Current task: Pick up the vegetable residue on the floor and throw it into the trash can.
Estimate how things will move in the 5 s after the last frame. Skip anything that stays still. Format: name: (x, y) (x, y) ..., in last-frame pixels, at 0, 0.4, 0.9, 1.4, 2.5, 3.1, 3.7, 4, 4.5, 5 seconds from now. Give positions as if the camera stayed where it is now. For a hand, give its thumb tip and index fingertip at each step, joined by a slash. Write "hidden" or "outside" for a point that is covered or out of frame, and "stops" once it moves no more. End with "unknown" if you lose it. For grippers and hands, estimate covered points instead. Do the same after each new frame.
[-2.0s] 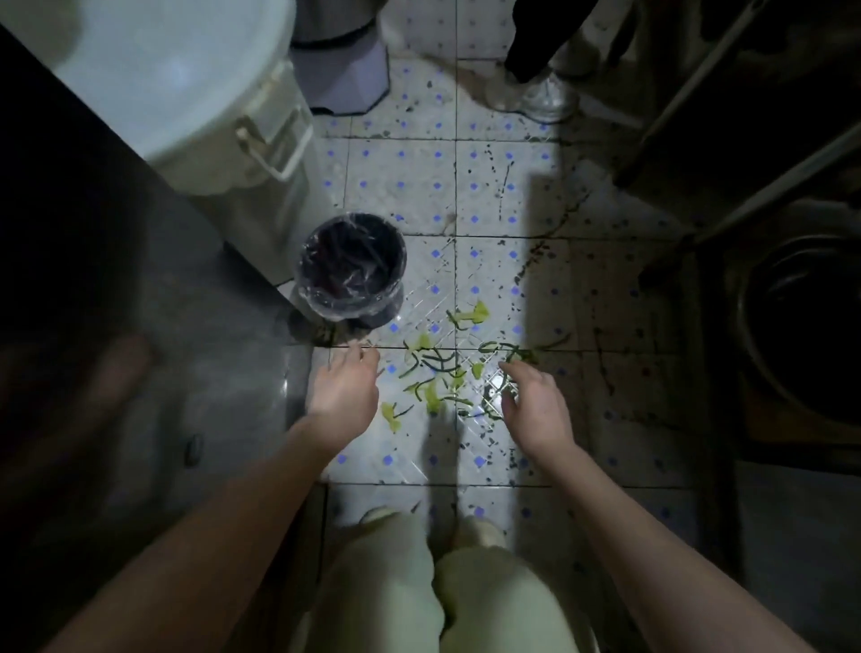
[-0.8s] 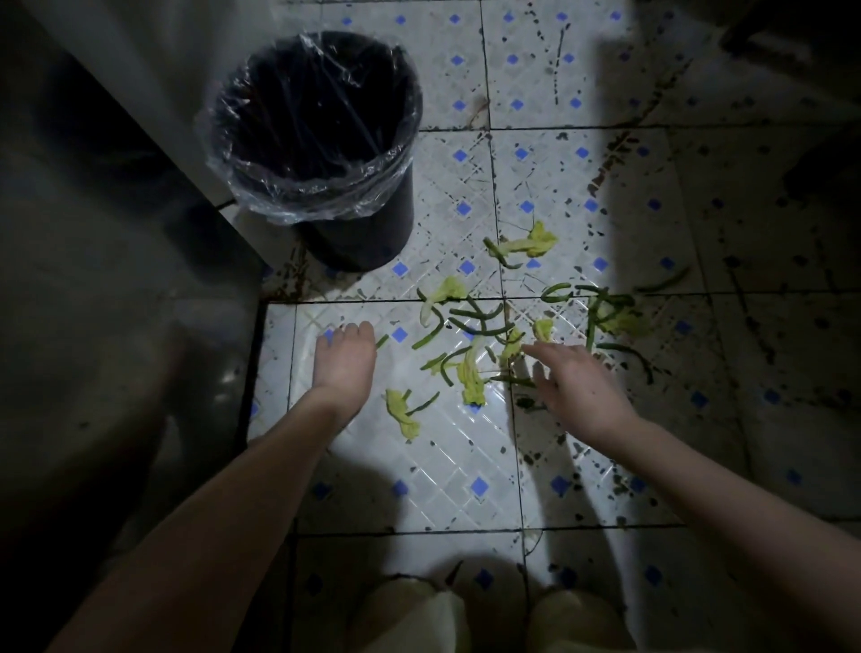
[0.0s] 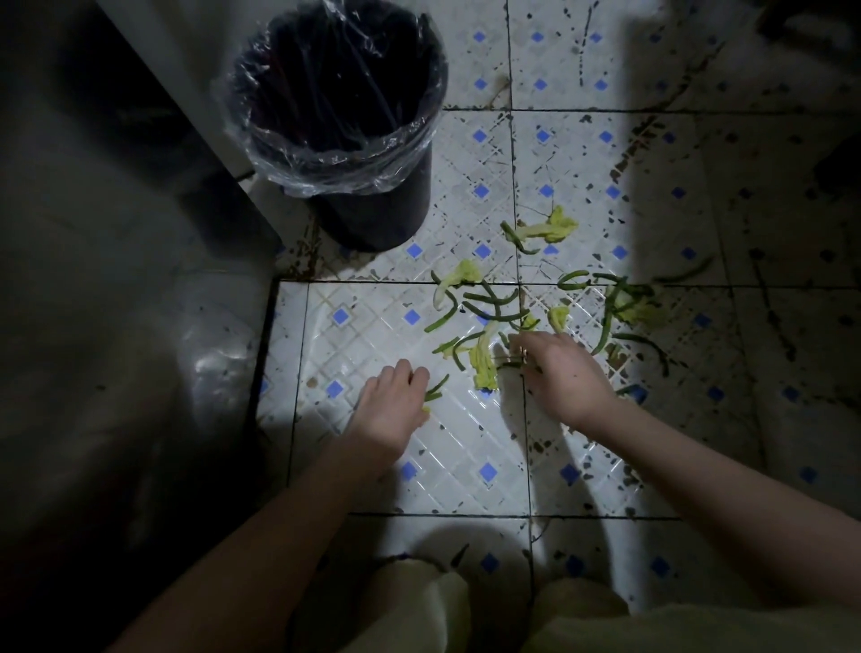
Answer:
small leaf and green bean scraps: (432, 396) (443, 404) (418, 359) (408, 336) outside hidden hidden hidden hidden hidden
long lettuce scrap with beans: (483, 362) (483, 362) (470, 373) (475, 372) (453, 66) (367, 119) hidden hidden hidden hidden
bunch of dark green beans: (494, 306) (494, 306) (494, 306) (494, 306) (494, 306) (494, 306) (494, 306) (494, 306) (494, 306) (475, 303)
left hand: (427, 404)/(423, 373) (406, 416)/(427, 399) (396, 365)/(408, 351) (381, 337)/(393, 327) (300, 54)/(318, 15) (264, 116)/(289, 69) (415, 230)/(433, 200) (425, 285)/(440, 258) (448, 309)/(464, 268) (430, 299)/(452, 281)
right hand: (537, 363)/(509, 333) (513, 361)/(484, 332) (485, 371)/(436, 334) (496, 367)/(462, 347) (478, 48)/(453, 29) (401, 63)/(378, 44) (529, 212)/(507, 178) (552, 287)/(534, 265) (544, 324)/(520, 289) (491, 307)/(480, 289)

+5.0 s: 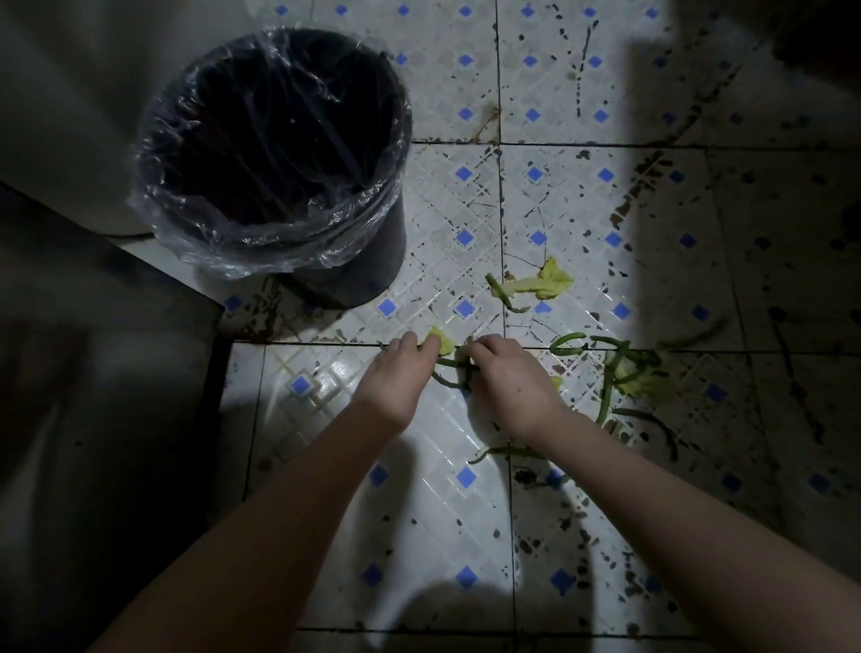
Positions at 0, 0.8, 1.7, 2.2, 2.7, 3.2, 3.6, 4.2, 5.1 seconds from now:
pale lettuce scrap with bean: (440, 341) (424, 334) (449, 194) (281, 194) (300, 213) hidden hidden hidden hidden
bunch of dark green beans: (455, 372) (443, 385) (522, 207) (335, 79) hidden hidden hidden hidden hidden
yellow-green leaf with stalk: (545, 281) (545, 281) (545, 281) (545, 281) (545, 281) (545, 281) (545, 281) (545, 281) (562, 278)
left hand: (404, 367)/(428, 345) (375, 364)/(406, 334) (369, 258)/(405, 197) (223, 175)/(247, 131) (224, 218)/(256, 151) (376, 315)/(408, 250) (399, 369)/(426, 341) (426, 344)/(454, 328) (498, 291)/(527, 274)
right hand: (472, 380)/(461, 356) (454, 391)/(466, 392) (562, 208)/(528, 195) (394, 82)/(366, 79) (381, 124)/(353, 112) (521, 256)/(497, 230) (555, 313)/(537, 293) (577, 348)/(558, 336) (591, 363)/(577, 332)

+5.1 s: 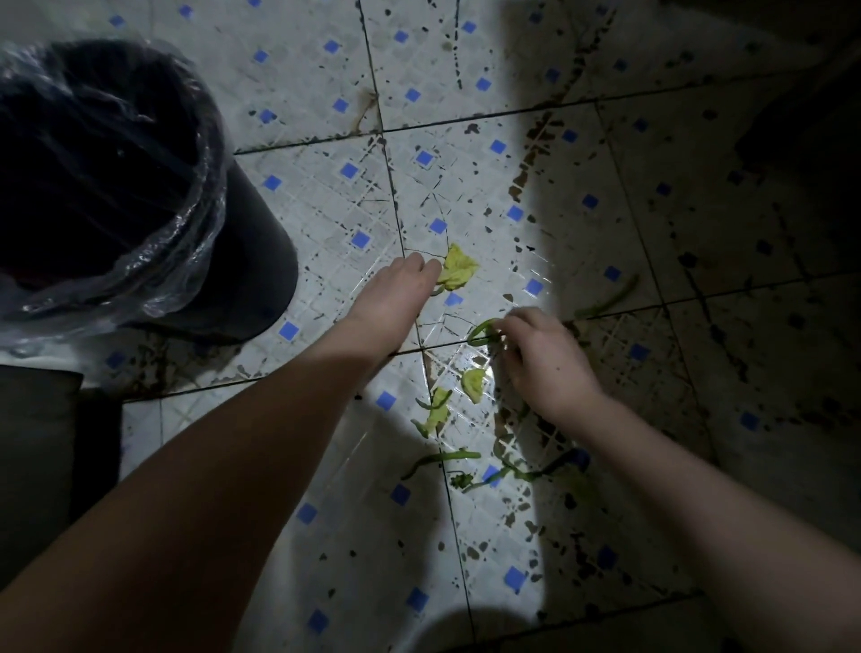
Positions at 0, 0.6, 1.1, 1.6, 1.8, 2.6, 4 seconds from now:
yellow-green leaf with stalk: (455, 269) (453, 274) (446, 303) (387, 345) (363, 370) (336, 407) hidden
curled beans and leaf bits: (483, 333) (480, 352) (453, 384) (429, 413) (419, 430) (428, 401) (98, 234)
left hand: (401, 292)/(429, 267) (395, 296)/(423, 276) (391, 303)/(416, 283) (335, 355)/(362, 328) (316, 377)/(342, 352) (283, 408)/(314, 372) outside
right hand: (509, 349)/(491, 318) (504, 355)/(480, 341) (456, 392)/(455, 369) (452, 409)/(421, 392) (427, 432)/(415, 408) (450, 404)/(423, 389) (154, 211)/(79, 178)

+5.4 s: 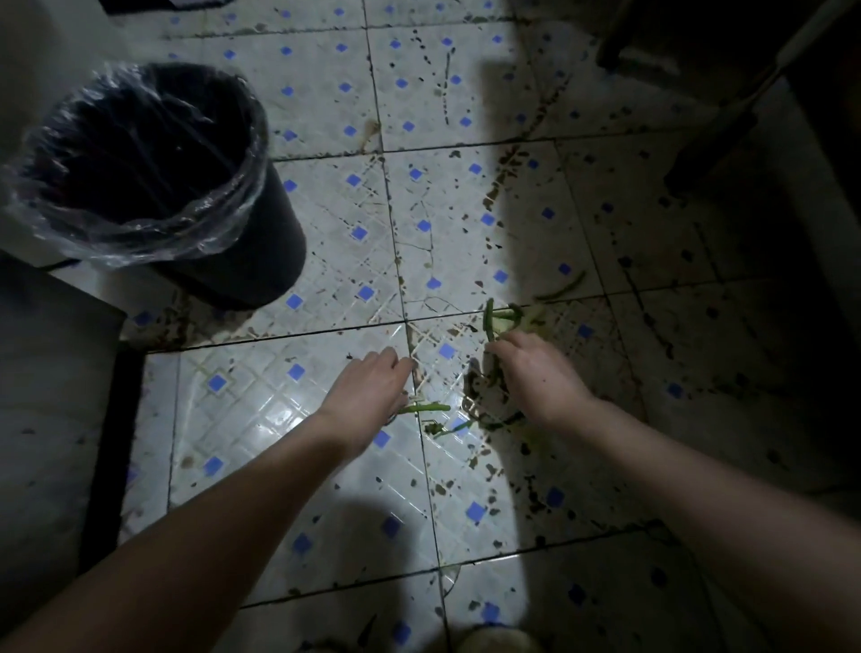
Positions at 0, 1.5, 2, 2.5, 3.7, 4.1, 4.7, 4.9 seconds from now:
green bean pieces: (424, 407) (465, 429) (437, 396) (415, 387) (195, 191) (120, 169) hidden hidden
thin dark green bean: (495, 423) (491, 425) (483, 427) (455, 404) (338, 199) (193, 128) hidden hidden
left hand: (410, 385)/(410, 362) (421, 420)/(454, 410) (405, 396)/(426, 384) (380, 386)/(399, 378) (112, 227)/(146, 181) (41, 197)/(71, 139) (51, 223)/(84, 169) (62, 221)/(96, 163)
right hand: (519, 368)/(485, 338) (515, 419)/(494, 399) (523, 427)/(496, 423) (467, 423)/(456, 402) (383, 197)/(350, 190) (256, 125)/(222, 122) (229, 153)/(182, 131) (247, 162)/(163, 95)

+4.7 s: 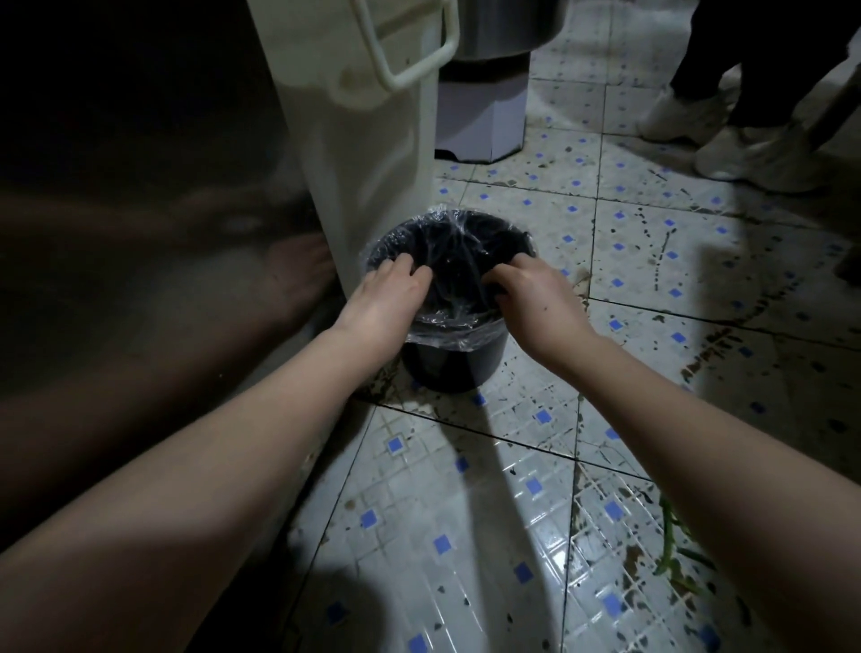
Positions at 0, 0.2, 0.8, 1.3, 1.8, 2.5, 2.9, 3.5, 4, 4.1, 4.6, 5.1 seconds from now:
bunch of long green beans: (667, 535) (667, 535) (667, 535) (667, 535) (667, 535) (667, 535) (667, 535) (667, 535) (667, 535) (667, 535) (684, 535) (664, 487)
left hand: (386, 302)/(419, 274) (396, 305)/(431, 274) (478, 325)/(499, 301) (444, 317)/(455, 296) (429, 316)/(431, 301) (451, 311)/(448, 296) (564, 349)/(565, 334) (619, 458)/(657, 441) (643, 498)/(698, 485) (646, 500)/(707, 490) (652, 491)/(682, 498) (622, 453)/(649, 453)
right hand: (513, 288)/(485, 265) (524, 298)/(492, 243) (612, 382)/(580, 342) (558, 339)/(532, 303) (532, 307)/(516, 300) (536, 298)/(520, 271) (664, 385)/(640, 354) (806, 550)/(776, 503) (795, 574)/(766, 544) (793, 576)/(759, 543) (793, 577)/(766, 555) (714, 542)/(699, 500)

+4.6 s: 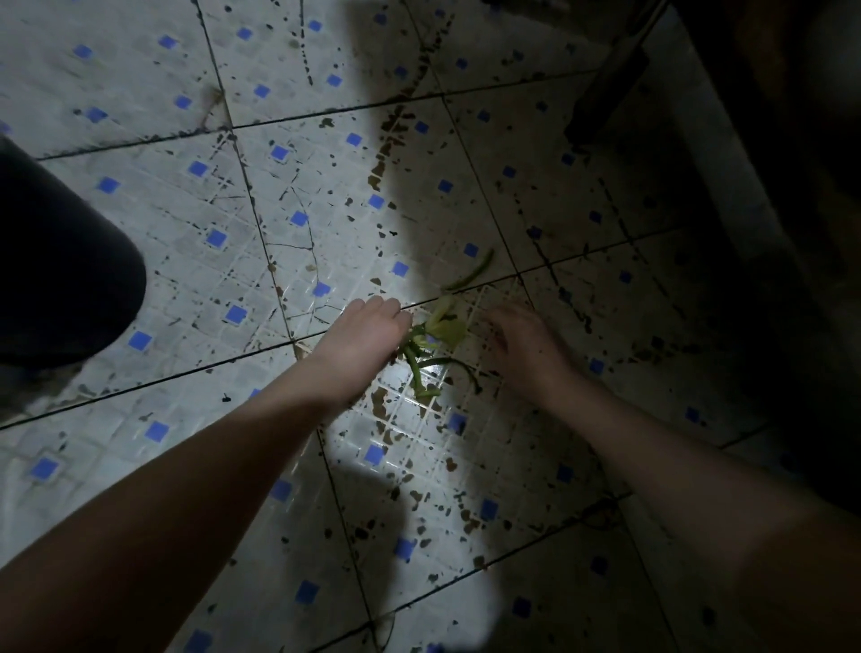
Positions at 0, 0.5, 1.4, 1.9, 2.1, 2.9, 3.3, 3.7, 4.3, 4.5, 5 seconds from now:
bunch of long green beans: (412, 354) (375, 323) (302, 301) (169, 257) (23, 228) outside hidden hidden hidden hidden hidden
broad green lettuce scrap: (447, 327) (435, 327) (421, 311) (344, 247) (272, 224) outside outside hidden hidden hidden hidden
left hand: (373, 330)/(402, 319) (324, 311)/(352, 295) (238, 307)/(272, 279) (54, 266)/(105, 226) outside outside outside outside outside (63, 269)/(115, 192) (266, 290)/(302, 246)
right hand: (496, 335)/(478, 328) (441, 340)/(419, 311) (444, 316)/(424, 316) (323, 259)/(316, 248) (227, 237)/(224, 224) outside outside outside (321, 213)/(277, 188) (401, 243)/(365, 216) (504, 288)/(480, 270)

